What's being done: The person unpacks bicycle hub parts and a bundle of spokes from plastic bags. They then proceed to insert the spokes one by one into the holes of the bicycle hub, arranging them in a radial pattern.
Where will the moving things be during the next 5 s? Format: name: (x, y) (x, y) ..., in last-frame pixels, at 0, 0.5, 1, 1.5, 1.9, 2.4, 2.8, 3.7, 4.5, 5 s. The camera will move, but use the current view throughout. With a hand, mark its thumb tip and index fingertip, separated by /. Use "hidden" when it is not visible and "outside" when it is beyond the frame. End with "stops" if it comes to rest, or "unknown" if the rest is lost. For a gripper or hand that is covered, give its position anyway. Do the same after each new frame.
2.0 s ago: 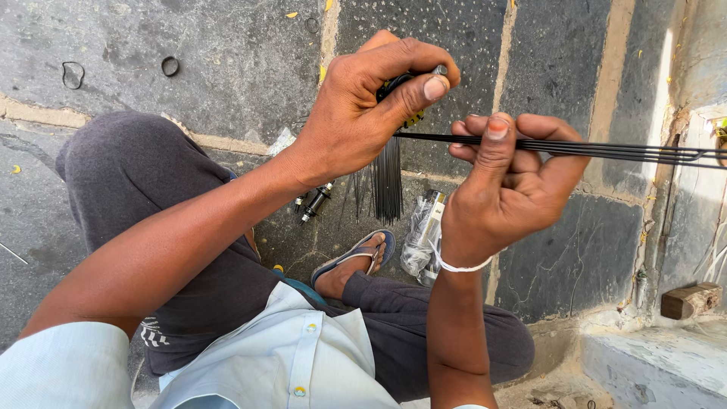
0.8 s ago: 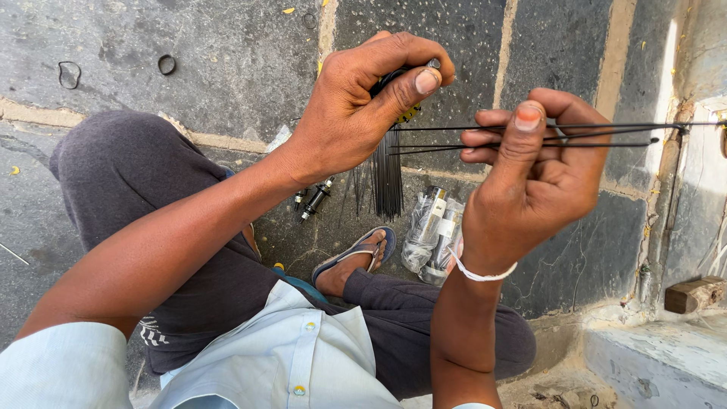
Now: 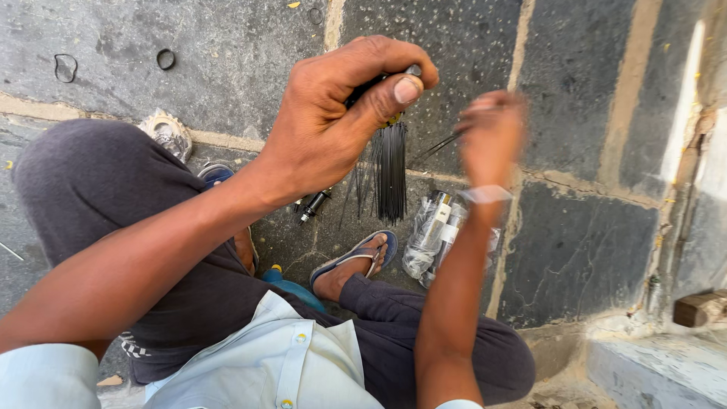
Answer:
black bicycle hub being laced with spokes: (384, 100) (385, 67) (397, 120) (372, 115) (365, 118) (381, 178) (366, 156) (378, 192) (342, 137) (366, 162)
small bunch of black spokes: (466, 132) (378, 165) hidden hidden hidden hidden hidden hidden hidden hidden
left hand: (412, 86)/(419, 82) (400, 56)/(408, 47) (430, 110)/(440, 97) (399, 76)/(404, 67) (365, 21)/(374, 15) (411, 44)/(413, 85) outside/(379, 66) (456, 99)/(429, 97) outside/(366, 33) (401, 25)/(401, 69)
right hand: (472, 115)/(474, 110) (380, 126)/(388, 131) (397, 126)/(439, 92) (388, 177)/(413, 142) (559, 151)/(575, 141) (522, 177)/(512, 133) (387, 172)/(381, 153) (487, 90)/(498, 80) (349, 195)/(365, 185) (480, 21)/(441, 26)

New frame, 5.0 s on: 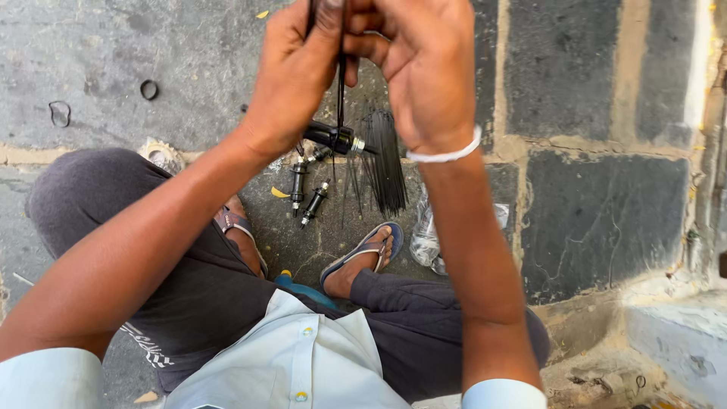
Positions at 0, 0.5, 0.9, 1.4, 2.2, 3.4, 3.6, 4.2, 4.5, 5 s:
black bicycle hub being laced with spokes: (328, 136) (324, 103) (357, 39) (349, 35) (333, 17) (305, 110) (295, 113) (321, 155) (330, 158) (338, 168)
handful of black spokes: hidden hidden hidden hidden (360, 152) (380, 185) (385, 185) (469, 274) (459, 278) (412, 253)
slim black hub with silver axle ends: (321, 153) (321, 153) (321, 153) (335, 150) (370, 132) stops
left hand: outside/(351, 39) outside/(356, 38) outside/(341, 25) outside/(334, 27) outside/(320, 22) (291, 10)/(282, 47) (281, 11)/(287, 46) outside/(307, 48) outside/(311, 63) outside/(310, 69)
right hand: outside (341, 68)/(334, 48) (364, 121)/(379, 125) (346, 143)/(358, 148) (346, 150)/(358, 141) (375, 175)/(371, 180) (386, 171)/(379, 179) (487, 271)/(488, 251) (463, 285)/(464, 267) (392, 229)/(397, 210)

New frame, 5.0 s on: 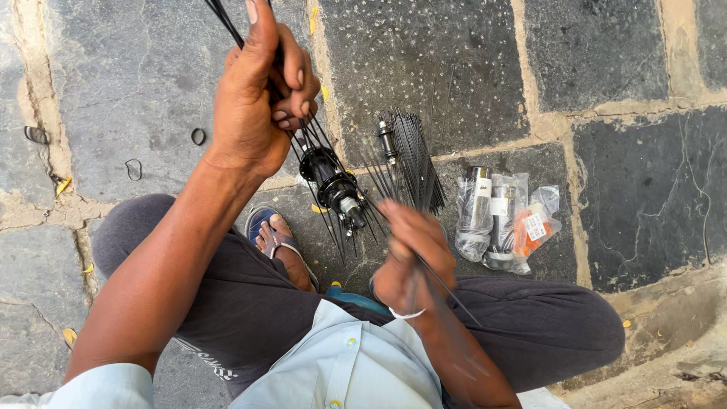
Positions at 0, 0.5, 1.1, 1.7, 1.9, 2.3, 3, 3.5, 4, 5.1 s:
black bicycle hub being laced with spokes: (329, 178) (330, 181) (321, 171) (293, 129) (292, 128) (293, 129) (308, 138) (313, 134) (314, 130) (315, 107)
handful of black spokes: (416, 252) (443, 251) (420, 213) (463, 138) (425, 128) (344, 93) (349, 109) (453, 115) (399, 126) (491, 181)
left hand: (246, 14)/(287, 92) (236, 4)/(272, 83) outside/(246, 56) outside/(173, 39) outside/(173, 39) (180, 14)/(172, 42) (181, 12)/(187, 53) (190, 23)/(192, 55) (186, 24)/(196, 63) (153, 38)/(185, 58)
right hand: (392, 231)/(395, 211) (430, 236)/(429, 214) (398, 185)/(397, 169) (442, 126)/(428, 116) (407, 113)/(401, 106) (337, 115)/(338, 104) (319, 117)/(312, 107) (431, 88)/(419, 90) (382, 136)/(383, 137) (555, 188)/(585, 149)

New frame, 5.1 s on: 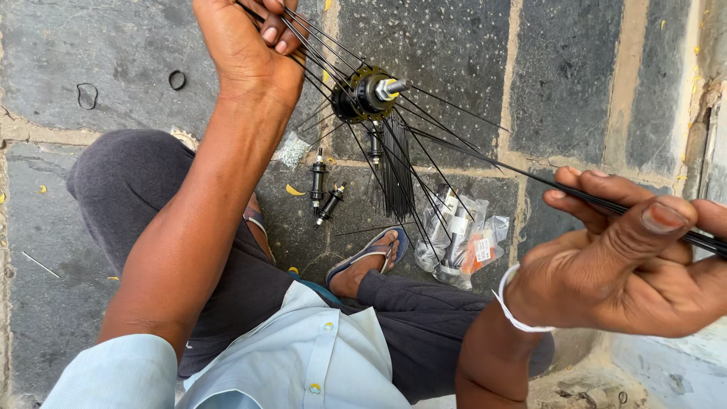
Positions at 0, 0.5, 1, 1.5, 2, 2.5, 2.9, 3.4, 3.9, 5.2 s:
black bicycle hub being laced with spokes: (365, 94) (366, 100) (367, 99) (366, 101) (370, 102) (371, 109) (375, 110) (374, 105) (349, 106) (324, 102)
handful of black spokes: (591, 199) (545, 180) (533, 171) (525, 177) (514, 178) (483, 176) (484, 171) hidden hidden hidden
left hand: outside/(254, 2) outside/(257, 6) outside/(256, 2) outside/(258, 10) outside/(262, 4) outside/(270, 2) outside/(274, 7) outside/(271, 1) outside/(267, 13) (227, 2)/(265, 42)
right hand: (670, 213)/(676, 189) (589, 171)/(617, 173) (583, 159)/(602, 161) (563, 167)/(587, 170) (552, 171)/(580, 172) (509, 165)/(536, 170) (472, 147)/(498, 154) (461, 147)/(471, 109) (370, 73)/(360, 62) (419, 171)/(420, 173)

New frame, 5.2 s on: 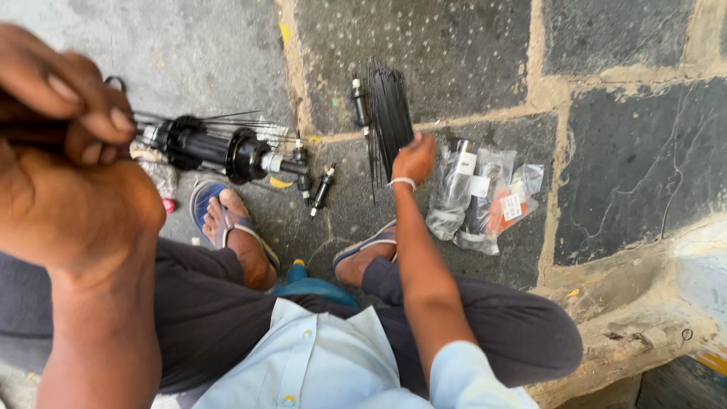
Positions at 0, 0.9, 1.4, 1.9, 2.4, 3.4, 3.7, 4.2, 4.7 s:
black bicycle hub being laced with spokes: (212, 149) (229, 234) (216, 303) (196, 328) (194, 336) (188, 338) (223, 281) (237, 234) (227, 239)
few black spokes: (407, 142) (516, 154) outside outside (360, 401) (330, 359) outside outside outside
left hand: outside/(67, 104) outside/(76, 113) outside/(67, 170) outside/(52, 190) outside/(68, 188) outside/(59, 176) outside/(14, 122) outside outside
right hand: (419, 136)/(421, 137) (539, 149)/(533, 148) outside outside/(440, 394) outside/(338, 359) (303, 349)/(295, 317) outside outside outside/(322, 399)

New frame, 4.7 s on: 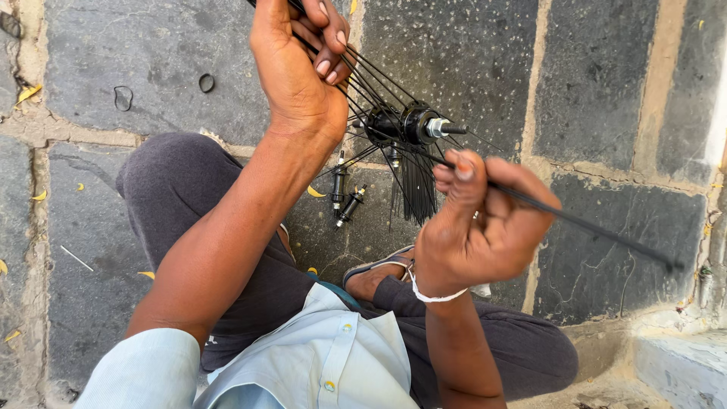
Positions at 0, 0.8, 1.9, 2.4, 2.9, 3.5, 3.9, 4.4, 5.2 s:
black bicycle hub being laced with spokes: (404, 126) (394, 118) (401, 124) (403, 124) (401, 125) (400, 125) (398, 124) (399, 123) (356, 80)
few black spokes: (528, 201) (565, 249) (529, 152) (569, 289) (541, 259) (518, 230) (521, 211) (464, 181) hidden
left hand: outside/(313, 18) outside/(302, 9) outside/(300, 11) outside/(303, 13) outside/(305, 16) outside/(304, 14) outside/(305, 13) outside/(304, 12) outside/(302, 36)
right hand: (475, 164)/(500, 166) (552, 215)/(571, 228) (499, 175)/(509, 173) (537, 250)/(563, 252) (487, 209)/(515, 210) (469, 185)/(488, 187) (455, 167)/(475, 164) (419, 156)/(436, 148) (426, 145)/(432, 147)

